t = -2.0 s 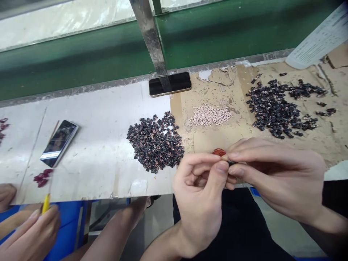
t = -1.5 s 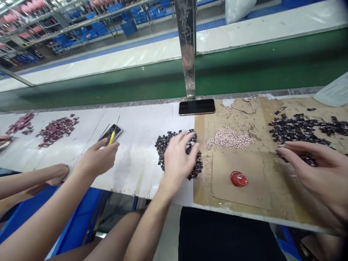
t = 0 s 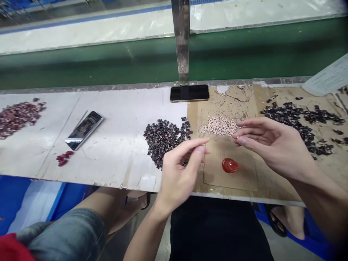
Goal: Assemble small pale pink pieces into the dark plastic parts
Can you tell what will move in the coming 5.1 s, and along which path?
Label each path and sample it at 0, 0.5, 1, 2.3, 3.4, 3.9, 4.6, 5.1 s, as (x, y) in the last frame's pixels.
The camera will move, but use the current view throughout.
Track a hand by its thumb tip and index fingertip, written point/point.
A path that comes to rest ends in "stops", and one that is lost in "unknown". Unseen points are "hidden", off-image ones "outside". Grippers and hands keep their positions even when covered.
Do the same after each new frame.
left hand: (203, 148)/(209, 140) (230, 159)/(239, 156) (231, 160)/(236, 159) (200, 167)/(199, 165) (239, 139)/(240, 144) (235, 146)/(233, 148) (255, 141)/(251, 145) (264, 143)/(258, 146)
right hand: (235, 140)/(235, 128) (237, 156)/(237, 147) (235, 160)/(237, 155) (274, 171)/(273, 171) (309, 182)/(307, 181) (289, 178)/(285, 176) (289, 178)/(284, 169) (295, 176)/(291, 171)

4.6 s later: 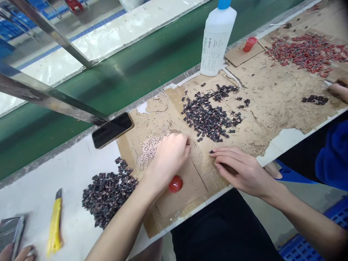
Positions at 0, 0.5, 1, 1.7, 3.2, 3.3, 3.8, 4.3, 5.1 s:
small dark plastic part: hidden hidden (175, 161) (154, 187) (159, 206) (164, 207) (167, 213) (166, 215) (159, 221)
tiny pale pink piece: hidden hidden hidden (185, 186) (175, 201) (175, 202) (168, 213) (164, 217) (157, 222)
left hand: (186, 145)/(187, 148) (192, 143)/(193, 146) (171, 159)/(172, 155) (149, 192)/(152, 194) (158, 210)/(156, 212) (163, 210)/(160, 211) (167, 216)/(162, 220) (166, 217)/(162, 223) (157, 221)/(155, 231)
right hand: (219, 165)/(210, 163) (222, 161)/(215, 161) (215, 157)/(210, 156) (188, 185)/(186, 189) (176, 199)/(173, 204) (176, 201)/(173, 206) (172, 211)/(165, 219) (168, 215)/(161, 225) (161, 225)/(148, 219)

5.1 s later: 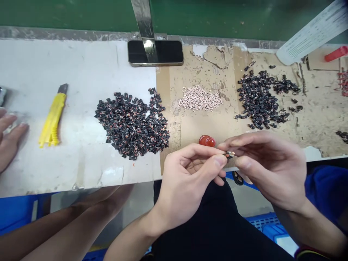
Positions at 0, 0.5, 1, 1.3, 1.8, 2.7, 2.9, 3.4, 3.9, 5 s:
small dark plastic part: (229, 154) (247, 145) (254, 99) hidden hidden hidden hidden hidden hidden hidden
small dark plastic part: hidden hidden hidden hidden hidden hidden hidden (212, 144) (204, 152) (204, 152)
tiny pale pink piece: hidden hidden hidden hidden hidden hidden hidden (214, 145) (226, 152) (227, 148)
left hand: (226, 155)/(227, 161) (236, 168)/(228, 156) (168, 146)/(168, 139) (163, 146)/(168, 141) (159, 149)/(165, 146) (208, 126)/(216, 120) (207, 125)/(214, 124) (212, 144)/(211, 152) (209, 156)/(206, 156) (200, 153)/(204, 143)
right hand: (225, 160)/(234, 145) (248, 141)/(253, 136) (245, 103)/(243, 99) (200, 99)/(196, 95) (199, 95)/(193, 97) (214, 116)/(219, 110) (213, 126)/(219, 114) (215, 147)/(212, 148) (225, 152)/(226, 156) (226, 151)/(227, 152)

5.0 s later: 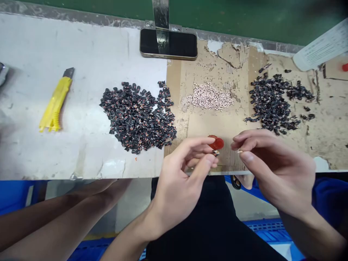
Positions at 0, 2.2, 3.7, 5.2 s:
left hand: (210, 154)/(216, 143) (135, 98)/(143, 100) (148, 95)/(142, 82) (162, 77)/(179, 51)
right hand: (238, 154)/(240, 155) (262, 102)/(261, 102) (194, 56)/(187, 61) (256, 110)/(244, 112)

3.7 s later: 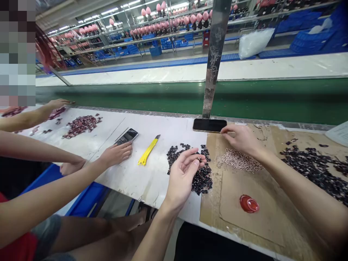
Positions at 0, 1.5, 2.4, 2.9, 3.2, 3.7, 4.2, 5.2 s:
left hand: (202, 159)/(198, 151) (205, 145)/(216, 133) (257, 211)/(268, 214) (255, 204)/(260, 207) (250, 199)/(254, 206) (213, 182)/(212, 194) (233, 198)/(227, 200) (244, 203)/(242, 211)
right hand: (225, 134)/(220, 135) (278, 179)/(270, 179) (267, 217)/(254, 192) (250, 208)/(261, 206) (245, 201)/(252, 200) (227, 196)/(224, 194) (228, 199)/(226, 198) (244, 207)/(241, 205)

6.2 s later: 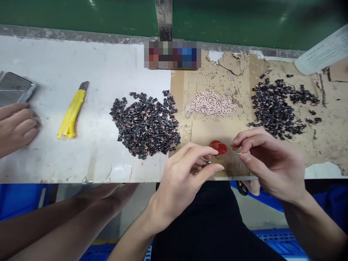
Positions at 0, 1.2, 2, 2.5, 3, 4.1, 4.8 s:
small dark plastic part: (208, 162) (229, 158) (228, 157) (235, 157) (240, 157) (254, 126) hidden
tiny pale pink piece: (240, 153) (243, 158) (233, 156) (238, 157) (243, 156) hidden hidden
left hand: (222, 167)/(217, 158) (226, 161)/(230, 151) (224, 161)/(232, 155) (231, 157)/(227, 151) (233, 163)/(237, 153) (191, 134)/(188, 120) (169, 123)/(174, 124)
right hand: (238, 153)/(242, 156) (240, 157)/(243, 161) (230, 159)/(234, 158) (229, 161)/(242, 156) (231, 159)/(248, 149) (257, 130)/(259, 128) (208, 105)/(200, 111)

